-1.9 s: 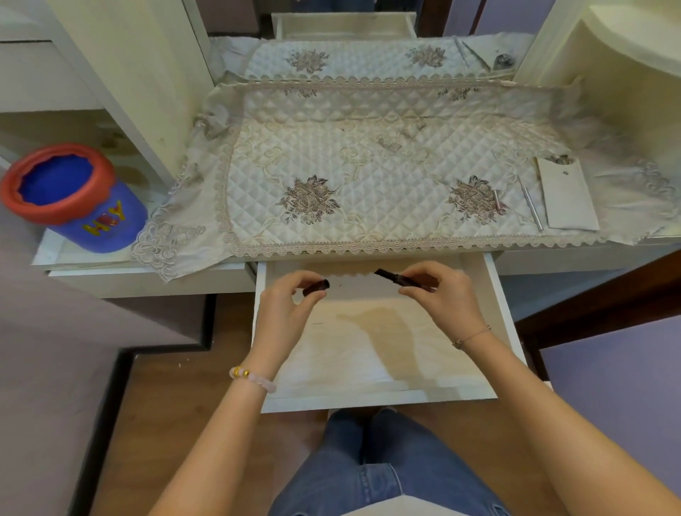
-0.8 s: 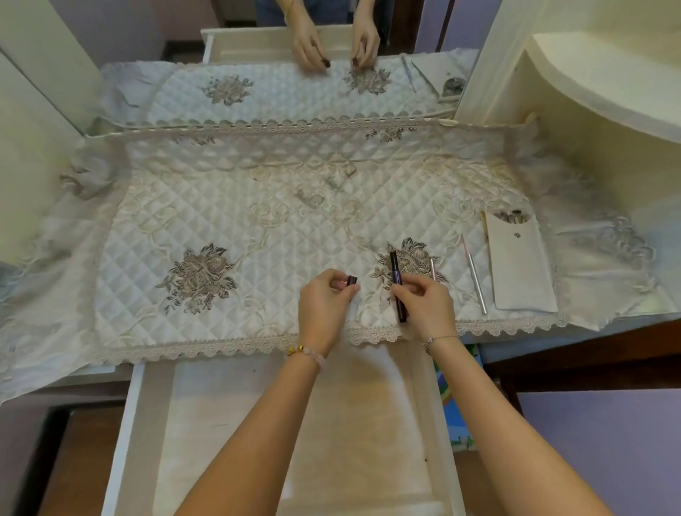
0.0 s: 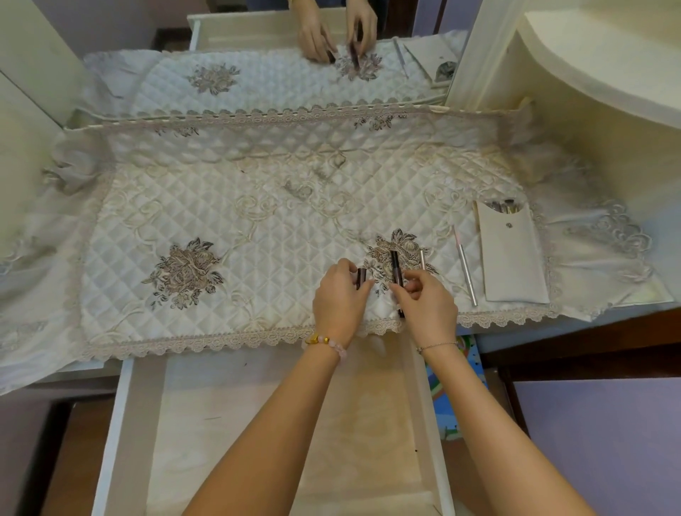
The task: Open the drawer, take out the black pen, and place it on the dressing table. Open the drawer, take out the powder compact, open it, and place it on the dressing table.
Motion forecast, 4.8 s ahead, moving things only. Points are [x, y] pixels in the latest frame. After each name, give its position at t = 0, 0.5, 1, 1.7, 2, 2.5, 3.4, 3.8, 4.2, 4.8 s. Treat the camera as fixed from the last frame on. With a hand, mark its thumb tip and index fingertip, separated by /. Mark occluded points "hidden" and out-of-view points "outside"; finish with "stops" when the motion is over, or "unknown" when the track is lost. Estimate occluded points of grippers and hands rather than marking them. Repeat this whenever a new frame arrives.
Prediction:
wide white drawer: [277, 436] [277, 436] [277, 436] [277, 436] [277, 436] [279, 433] [285, 374] [307, 347] [283, 340] [283, 340]
left hand: [371, 276]/[355, 271] [338, 295]/[327, 275] [240, 378]/[229, 345] [144, 375]/[159, 334] [166, 380]/[189, 342] [166, 371]/[190, 339] [169, 356]/[190, 321] [169, 354]/[191, 322] [168, 355]/[188, 321] [7, 396]/[24, 357]
right hand: [393, 281]/[404, 272] [389, 296]/[397, 271] [340, 371]/[352, 332] [221, 453]/[253, 417] [207, 507]/[250, 478] outside [255, 412]/[247, 400] [255, 346]/[256, 353] [241, 346]/[252, 350] [88, 349]/[109, 303]

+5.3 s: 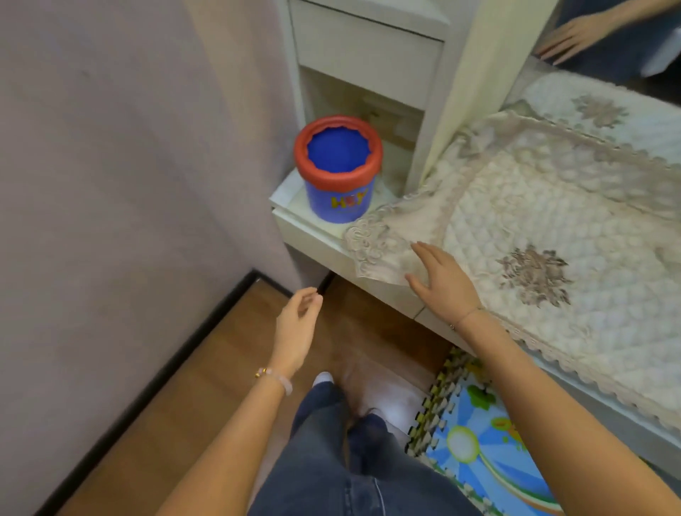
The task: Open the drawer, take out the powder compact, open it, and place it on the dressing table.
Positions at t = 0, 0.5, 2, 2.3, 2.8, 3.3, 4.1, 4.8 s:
small white drawer with wooden bottom: [346, 266] [346, 266] [314, 303] stops
left hand: [319, 297]/[322, 291] [325, 273]/[339, 282] [279, 345]/[302, 352] [274, 353]/[296, 360] [230, 331]/[223, 317] [266, 285]/[261, 261] [272, 257]/[276, 222] [270, 254]/[273, 221]
right hand: [408, 273]/[414, 242] [394, 261]/[395, 237] [396, 270]/[395, 243] [397, 272]/[397, 245] [385, 293]/[391, 255] [365, 302]/[384, 270] [314, 310]/[345, 294] [304, 307]/[337, 285]

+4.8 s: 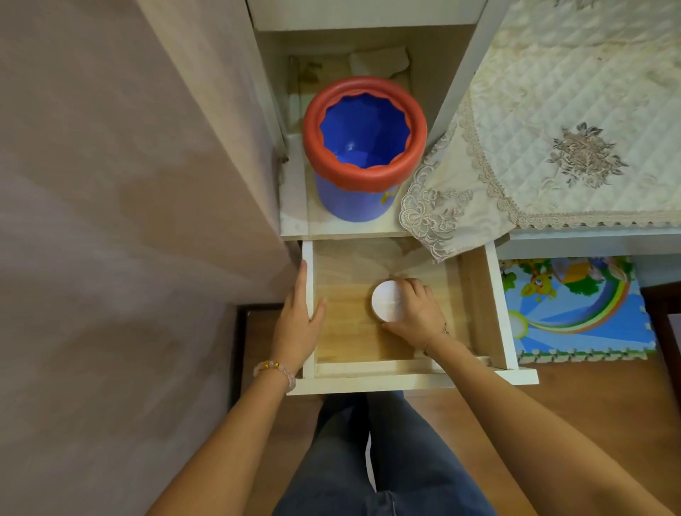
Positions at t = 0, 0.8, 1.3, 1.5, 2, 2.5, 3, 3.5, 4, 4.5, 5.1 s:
round white powder compact: [390, 301] [436, 283] [446, 265] [439, 249] [415, 236] [418, 238] [420, 249] [418, 264] [425, 272] [423, 273] [419, 302]
left hand: [325, 296]/[301, 258] [368, 277]/[355, 228] [425, 245]/[425, 227] [413, 234]/[415, 221] [396, 222]/[395, 212] [432, 259]/[412, 216] [440, 258]/[420, 213] [438, 267]/[421, 233] [389, 212]/[397, 227] [346, 195]/[365, 201] [382, 201]/[407, 211]
right hand: [383, 321]/[395, 277] [418, 312]/[447, 243] [428, 300]/[462, 213] [436, 281]/[465, 210] [451, 246]/[422, 230] [443, 249]/[423, 232] [450, 243]/[413, 229] [442, 257]/[410, 239] [467, 277]/[414, 245] [466, 289]/[416, 246] [446, 277]/[420, 279]

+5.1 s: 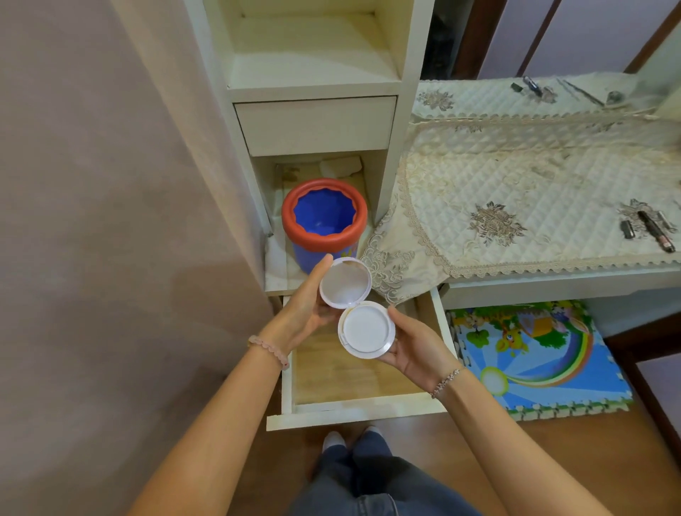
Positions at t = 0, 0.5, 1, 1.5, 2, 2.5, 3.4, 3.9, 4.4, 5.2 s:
round white powder compact: [366, 329] [386, 329] [395, 311] [404, 301] [422, 298] [449, 308] [530, 225] [514, 216] [509, 218] [509, 219]
left hand: [333, 256]/[353, 263] [350, 269]/[368, 281] [418, 326]/[398, 284] [418, 304]/[399, 277] [367, 270]/[379, 270] [391, 281]/[410, 281] [472, 220]/[482, 224] [454, 214]/[459, 217] [472, 240]/[447, 221] [471, 219]/[445, 206]
right hand: [385, 309]/[366, 311] [407, 320]/[388, 315] [416, 310]/[396, 298] [420, 300]/[402, 288] [442, 297]/[427, 287] [471, 305]/[454, 294] [544, 224]/[528, 220] [528, 216]/[518, 212] [527, 217]/[516, 215] [566, 193]/[565, 179]

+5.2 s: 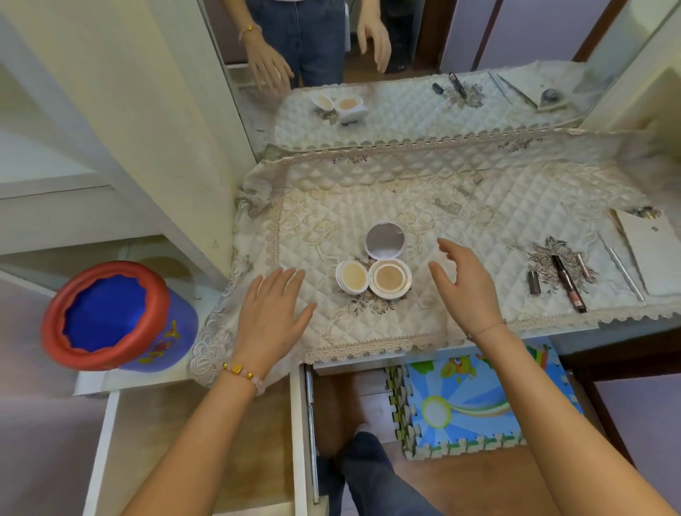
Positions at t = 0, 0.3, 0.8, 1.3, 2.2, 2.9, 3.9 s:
small white drawer with wooden bottom: [200, 449] [200, 449] [200, 449] [200, 449] [199, 468] [198, 415] [159, 407]
left hand: [313, 300]/[297, 275] [298, 307]/[280, 274] [257, 338]/[237, 293] [92, 452]/[99, 402] [121, 422]/[128, 376] [121, 419]/[128, 374] [116, 418]/[128, 376]
right hand: [433, 261]/[438, 238] [421, 273]/[434, 238] [378, 319]/[395, 272] [241, 447]/[267, 398] outside [233, 442]/[221, 441] [208, 386]/[204, 387]

